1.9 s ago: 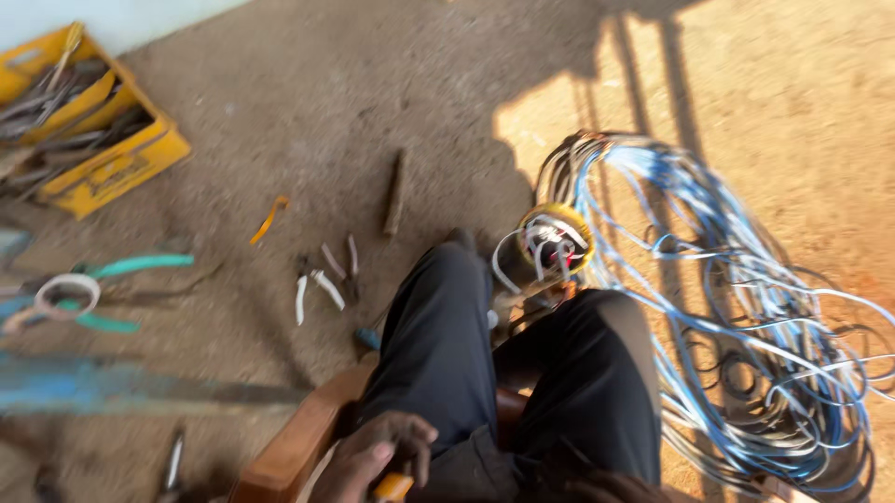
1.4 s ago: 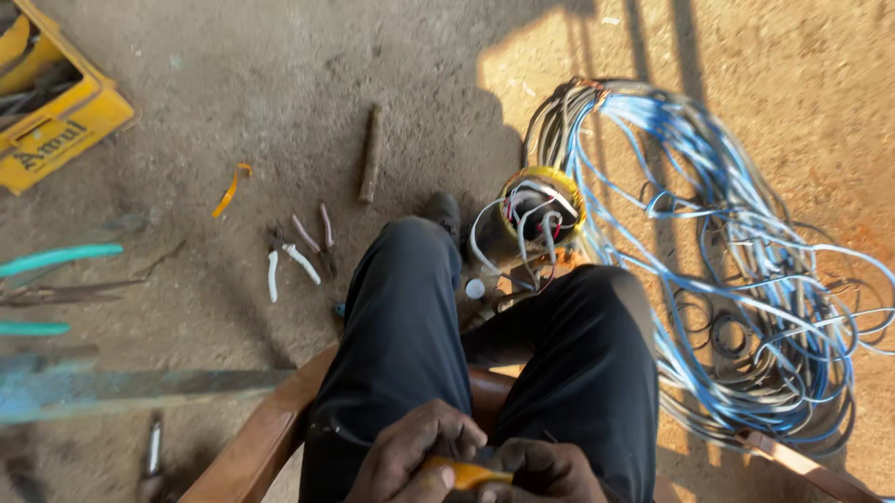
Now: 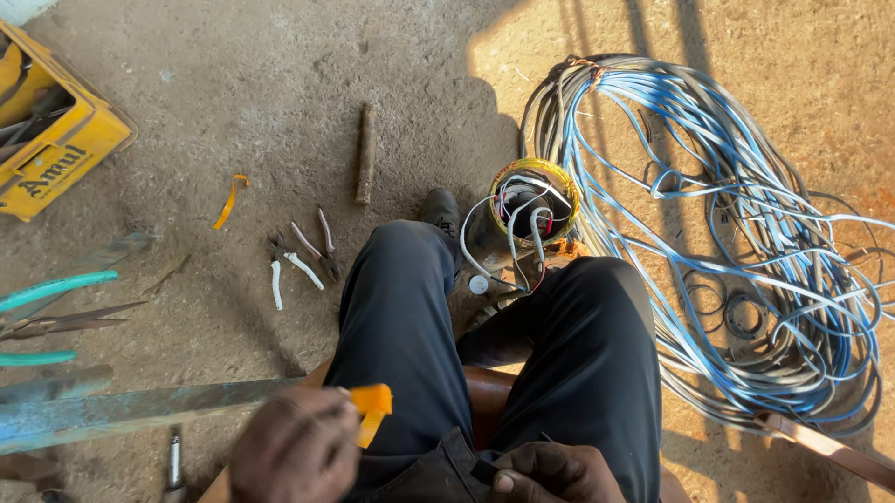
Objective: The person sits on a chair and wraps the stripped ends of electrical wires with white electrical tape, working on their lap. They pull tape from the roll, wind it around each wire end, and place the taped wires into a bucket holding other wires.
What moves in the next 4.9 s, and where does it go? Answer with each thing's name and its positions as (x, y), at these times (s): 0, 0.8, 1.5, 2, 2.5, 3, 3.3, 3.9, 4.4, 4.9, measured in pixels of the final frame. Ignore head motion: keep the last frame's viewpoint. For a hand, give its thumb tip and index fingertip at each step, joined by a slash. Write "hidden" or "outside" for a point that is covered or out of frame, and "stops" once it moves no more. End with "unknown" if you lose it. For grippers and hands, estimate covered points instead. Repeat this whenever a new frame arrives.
yellow tape backing strip: (371, 408) (274, 349) stops
black rubber tape strip: (485, 469) (488, 329) (475, 271) (519, 255) (534, 280) (501, 300) (499, 300) (505, 299) (503, 296) (494, 294)
bunch of white, red and blue motor wires: (508, 254) (508, 254) (486, 237) (519, 219) (525, 226) (496, 237) (499, 230) (503, 229) stops
left hand: (348, 418)/(339, 417) (481, 356)/(471, 346) (462, 252)/(472, 255) (489, 251)/(500, 251) (525, 292)/(527, 290) (505, 298)/(504, 291) (503, 299)/(505, 293) (505, 301)/(504, 297) (504, 301)/(507, 295) (487, 307)/(487, 307)
right hand: (505, 476)/(506, 487) (493, 317)/(501, 291) (500, 289)/(496, 280) (559, 253)/(548, 255) (561, 276)/(548, 282) (514, 302)/(504, 283) (514, 302)/(504, 291) (519, 300)/(507, 294) (518, 300)/(506, 292) (520, 293)/(507, 277)

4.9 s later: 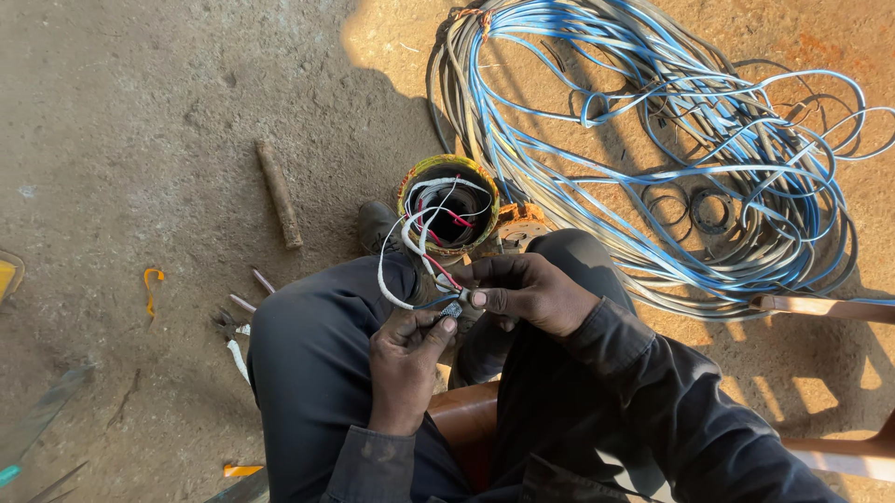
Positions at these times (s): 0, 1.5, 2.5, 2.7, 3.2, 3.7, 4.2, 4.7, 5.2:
black rubber tape strip: (453, 307) (426, 348) (433, 315) (432, 308) (433, 316) (458, 299) (477, 285) (477, 282) (481, 276)
bunch of white, red and blue motor wires: (424, 270) (399, 295) (412, 241) (413, 233) (417, 239) (420, 248) (437, 263) (441, 256) (452, 244)
left hand: (451, 323)/(452, 322) (424, 376)/(423, 380) (440, 283)/(423, 283) (435, 279)/(416, 276) (451, 282)/(426, 282) (453, 270)/(432, 250) (474, 303)/(476, 297) (467, 283)/(462, 260) (459, 277)/(464, 269)
right hand: (477, 301)/(460, 284) (437, 328)/(431, 325) (436, 337)/(445, 318) (437, 327)/(442, 297) (447, 332)/(438, 306) (466, 308)/(452, 295) (490, 292)/(473, 282) (493, 286)/(477, 278) (502, 272)/(480, 264)

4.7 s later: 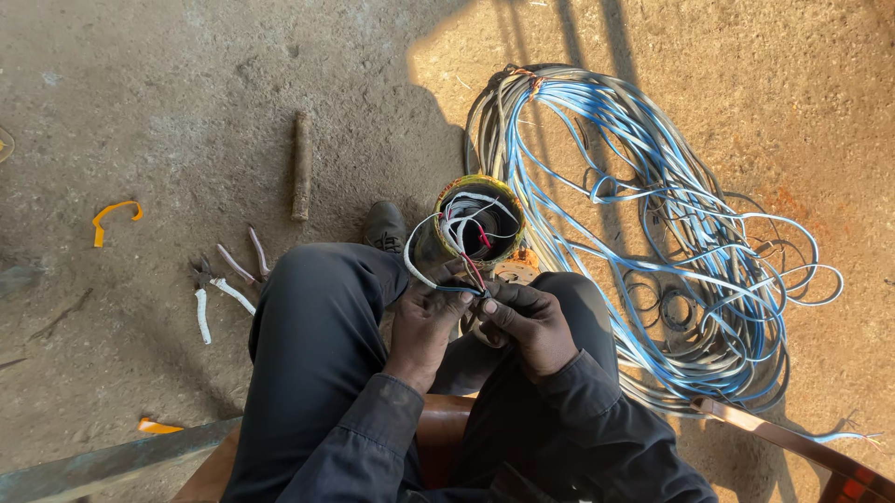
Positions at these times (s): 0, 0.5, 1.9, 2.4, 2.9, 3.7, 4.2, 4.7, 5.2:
black rubber tape strip: (477, 298) (480, 294) (427, 307) (420, 317) (425, 311) (439, 302) (463, 292) (483, 294) (484, 293)
bunch of white, red and blue motor wires: (452, 264) (463, 258) (430, 258) (419, 260) (418, 257) (427, 289) (448, 285) (465, 282) (467, 263)
left hand: (469, 296)/(469, 274) (460, 289)/(466, 284) (400, 314)/(409, 313) (398, 334)/(394, 355) (427, 321)/(431, 321) (447, 283)/(435, 281) (462, 283)/(454, 274) (496, 281)/(473, 268) (462, 293)/(461, 292)
right hand: (491, 305)/(478, 294) (502, 295)/(482, 284) (464, 302)/(453, 298) (449, 302)/(440, 300) (434, 310)/(426, 310) (439, 322)/(441, 310) (473, 309)/(477, 280) (481, 307)/(478, 294) (501, 299)/(493, 293)

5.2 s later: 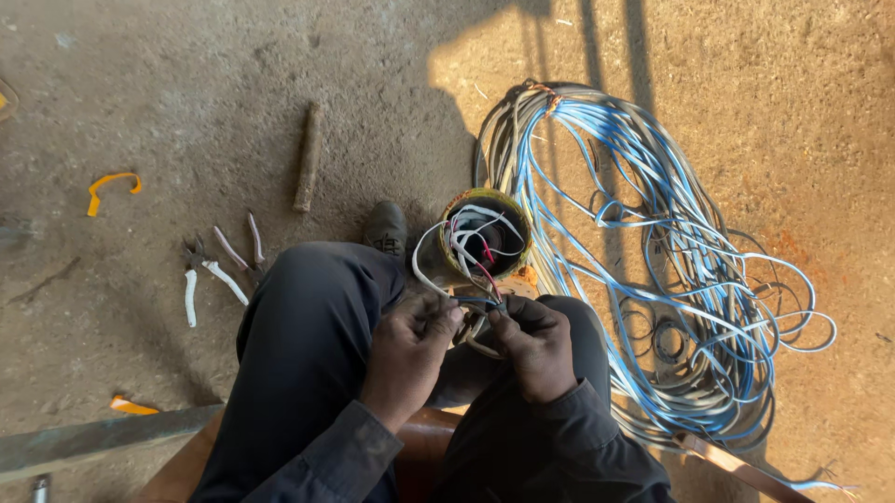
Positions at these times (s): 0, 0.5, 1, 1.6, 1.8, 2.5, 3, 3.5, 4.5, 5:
black rubber tape strip: (480, 307) (477, 313) (489, 306) (477, 321) (468, 327) (445, 320) (444, 316) (471, 297) (472, 327) (482, 324)
bunch of white, red and blue motor wires: (466, 275) (466, 275) (468, 269) (455, 274) (445, 277) (438, 277) (447, 281) (473, 273) (472, 289) (468, 269)
left hand: (458, 307)/(457, 304) (465, 322)/(470, 318) (478, 313)/(488, 294) (473, 349)/(468, 336) (467, 355)/(467, 340) (438, 321)/(448, 320) (430, 289)/(441, 301) (456, 265)/(458, 276) (443, 315)/(473, 296) (460, 341)/(474, 332)
right hand: (496, 315)/(488, 308) (500, 316)/(493, 311) (503, 314)/(493, 304) (481, 325)/(469, 306) (471, 332)/(457, 313) (456, 338)/(437, 284) (452, 326)/(450, 275) (472, 309)/(484, 278) (477, 338)/(469, 314) (481, 329)/(471, 305)

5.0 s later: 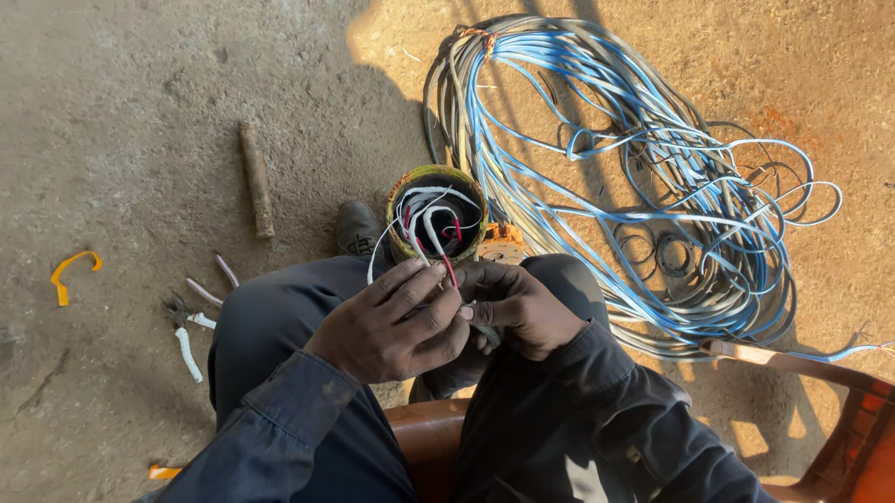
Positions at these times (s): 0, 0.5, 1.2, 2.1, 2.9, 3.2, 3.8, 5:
black rubber tape strip: (464, 307) (455, 310) (448, 305) (455, 279) (452, 285) (448, 296) (462, 305) (431, 315)
bunch of white, red and blue motor wires: (435, 256) (426, 260) (444, 265) (462, 257) (464, 259) (447, 264) (447, 279) (404, 267)
left hand: (446, 333)/(457, 319) (443, 334)/(451, 324) (451, 309)/(443, 292) (445, 252)/(449, 258) (442, 234)/(453, 201) (430, 317)/(449, 280) (439, 301)/(445, 276) (434, 336)/(423, 337)
right hand: (466, 312)/(450, 289) (462, 313)/(441, 284) (449, 312)/(448, 286) (462, 295)/(474, 283) (454, 304)/(451, 261) (452, 310)/(451, 264) (468, 314)/(466, 273) (443, 311)/(432, 304)

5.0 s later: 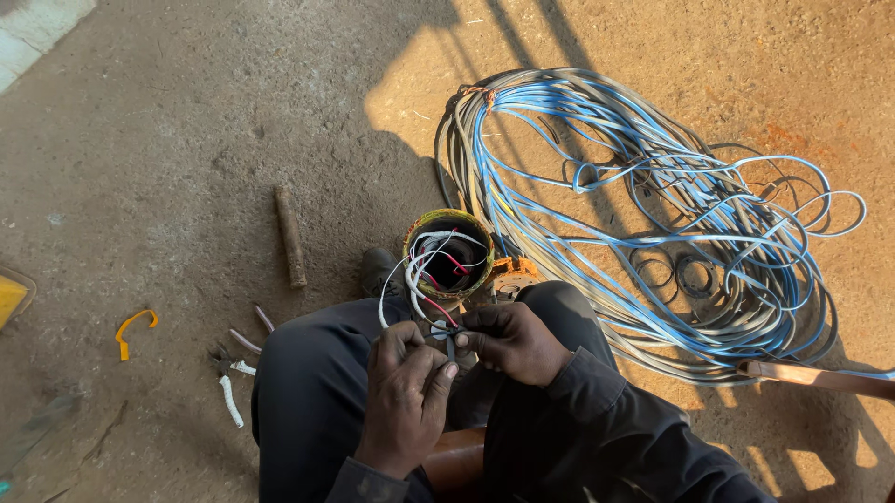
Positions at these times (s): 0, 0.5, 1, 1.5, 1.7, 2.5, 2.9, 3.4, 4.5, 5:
black rubber tape strip: (450, 347) (452, 330) (448, 324) (470, 303) (460, 304) (460, 335) (457, 347) (462, 338) (451, 339) (454, 330)
bunch of white, red and blue motor wires: (422, 303) (409, 280) (419, 281) (449, 308) (447, 309) (424, 280) (415, 273) (421, 304) (412, 310) (413, 272)
left hand: (453, 365)/(443, 367) (453, 323)/(455, 319) (451, 297)/(446, 302) (471, 282)/(459, 294) (471, 276)/(457, 298) (457, 334)/(448, 341) (441, 347)/(433, 340) (441, 339)/(453, 353) (446, 340)/(446, 345) (457, 300)/(452, 313)
right hand: (462, 343)/(451, 337) (453, 343)/(443, 338) (453, 341)/(453, 319) (470, 320)/(480, 288) (470, 319)/(472, 297) (471, 354)/(467, 333) (462, 359)/(454, 356) (469, 333)/(467, 346) (462, 340)/(453, 338) (459, 348)/(457, 335)

